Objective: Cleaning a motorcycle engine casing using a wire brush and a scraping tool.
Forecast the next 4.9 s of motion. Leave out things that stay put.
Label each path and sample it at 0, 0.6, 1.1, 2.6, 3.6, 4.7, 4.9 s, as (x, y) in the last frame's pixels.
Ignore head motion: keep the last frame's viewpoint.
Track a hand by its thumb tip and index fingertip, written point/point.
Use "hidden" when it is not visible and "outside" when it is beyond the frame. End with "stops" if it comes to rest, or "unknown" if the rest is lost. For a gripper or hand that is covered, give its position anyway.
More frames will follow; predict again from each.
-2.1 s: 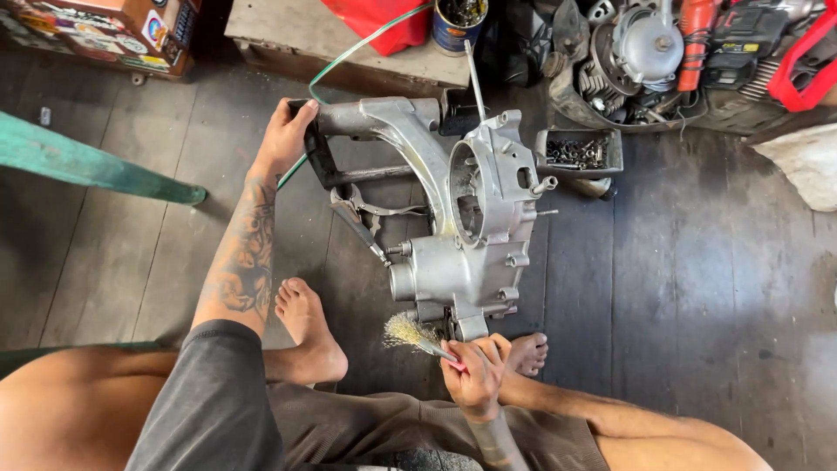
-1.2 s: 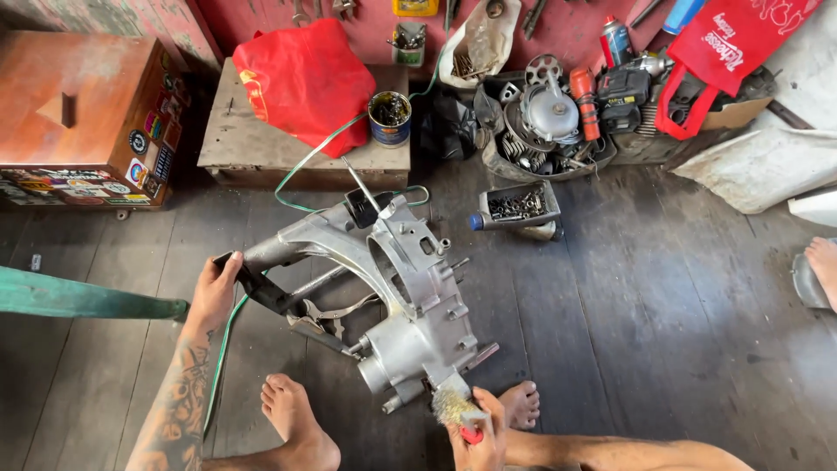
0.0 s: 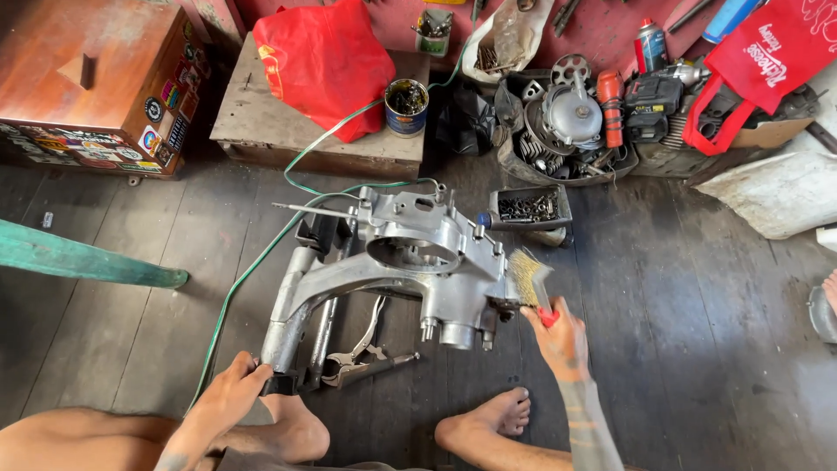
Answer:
silver engine casing on metal stand: (405, 275) (412, 249) (404, 252) (409, 259) stops
wire brush with red handle: (536, 290) (513, 206) (454, 333) (317, 357) (298, 356) (329, 353) (309, 353)
left hand: (263, 370)/(259, 378) (328, 378)/(310, 394) (332, 358)/(314, 334) (179, 336)/(225, 319) (170, 372)/(201, 351) (174, 374)/(205, 353) (179, 374)/(210, 354)
right hand: (526, 311)/(548, 316) (521, 244)/(541, 240) (462, 379)/(467, 379) (369, 357)/(338, 345) (367, 359)/(321, 348) (406, 334)/(351, 321) (374, 349)/(327, 334)

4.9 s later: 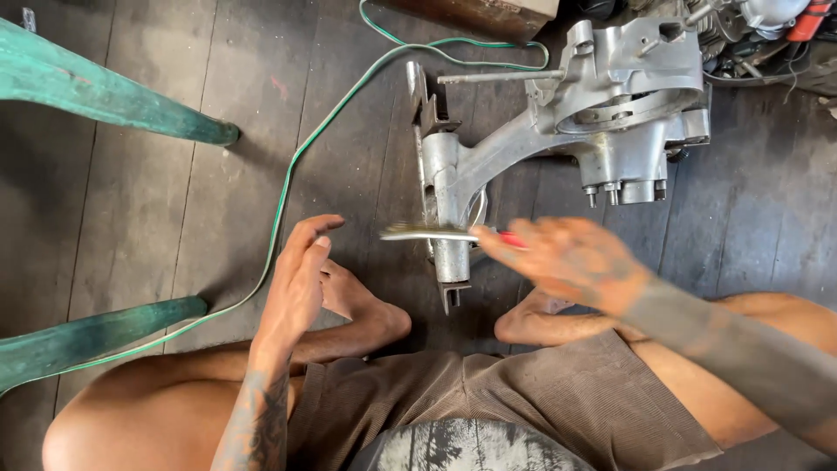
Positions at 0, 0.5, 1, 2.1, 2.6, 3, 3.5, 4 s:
wire brush with red handle: (447, 235) (442, 235) (419, 239) (430, 251) (439, 246) (417, 242) (430, 238) (415, 245)
left hand: (317, 243)/(338, 222) (311, 239)/(329, 219) (308, 232)/(332, 214) (302, 211)/(324, 197) (302, 212)/(317, 197) (312, 233)/(320, 204) (322, 230)/(328, 198) (323, 227)/(329, 196)
right hand: (525, 243)/(478, 219) (525, 246)/(477, 227) (505, 250)/(463, 236) (508, 258)/(469, 244) (510, 251)/(474, 235) (492, 245)/(459, 232) (508, 246)/(474, 232) (495, 255)/(459, 241)

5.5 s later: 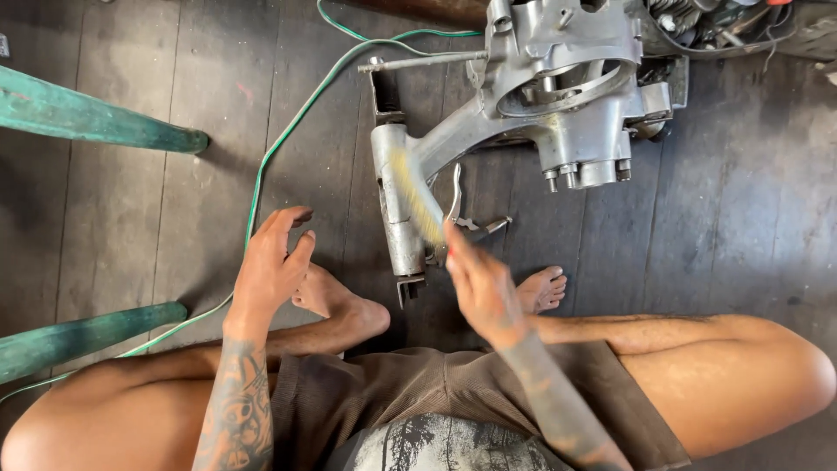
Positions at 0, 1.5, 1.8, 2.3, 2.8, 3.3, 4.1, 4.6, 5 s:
wire brush with red handle: (424, 207) (421, 239) (424, 210) (419, 217) (431, 242) (440, 243) (424, 243) (428, 251) (417, 244)
left hand: (308, 234)/(309, 211) (325, 246)/(321, 223) (327, 247)/(324, 223) (325, 248)/(321, 225) (333, 249)/(329, 225) stops
right hand: (452, 264)/(445, 226) (450, 288)/(441, 247) (452, 270)/(444, 229) (454, 272)/(446, 230) (456, 286)/(450, 246) (464, 282)/(455, 248) (461, 286)/(444, 252) (462, 289)/(448, 255) (457, 289)/(440, 252)

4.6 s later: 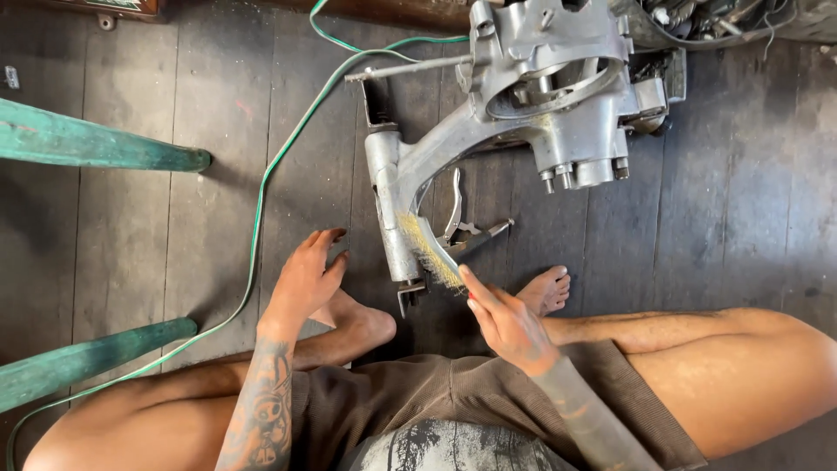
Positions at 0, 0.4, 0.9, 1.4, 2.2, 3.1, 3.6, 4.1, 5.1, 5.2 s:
wire brush with red handle: (433, 254) (422, 247) (414, 251) (419, 249) (420, 217) (419, 181) (411, 211) (429, 240) (434, 227) (436, 177)
left hand: (347, 256)/(341, 232) (345, 258)/(339, 236) (345, 259)/(340, 237) (342, 259)/(339, 239) (345, 241)/(340, 222) (336, 230)/(331, 211) (342, 241)/(340, 220) (344, 247)/(342, 228) (347, 254)/(343, 235) (348, 256)/(345, 236)
right hand: (468, 291)/(454, 257) (463, 291)/(445, 255) (453, 289)/(439, 252) (451, 290)/(443, 252) (459, 267)/(452, 224) (456, 239)/(448, 196) (455, 258)/(443, 215) (460, 284)/(455, 243) (459, 272)/(458, 230) (462, 247)/(462, 205)

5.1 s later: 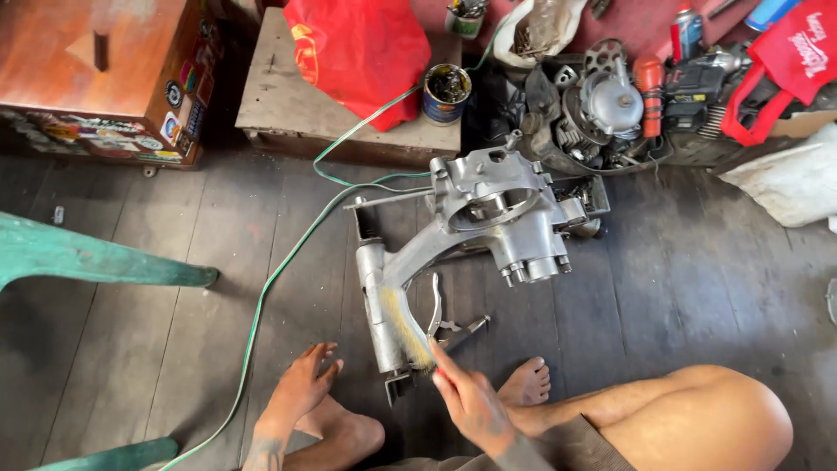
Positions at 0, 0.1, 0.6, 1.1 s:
wire brush with red handle: (412, 332) (410, 291) (414, 284) (418, 293)
right hand: (437, 371)/(432, 333) (437, 347)/(433, 311) (438, 343)/(436, 307) (435, 350)/(434, 313)

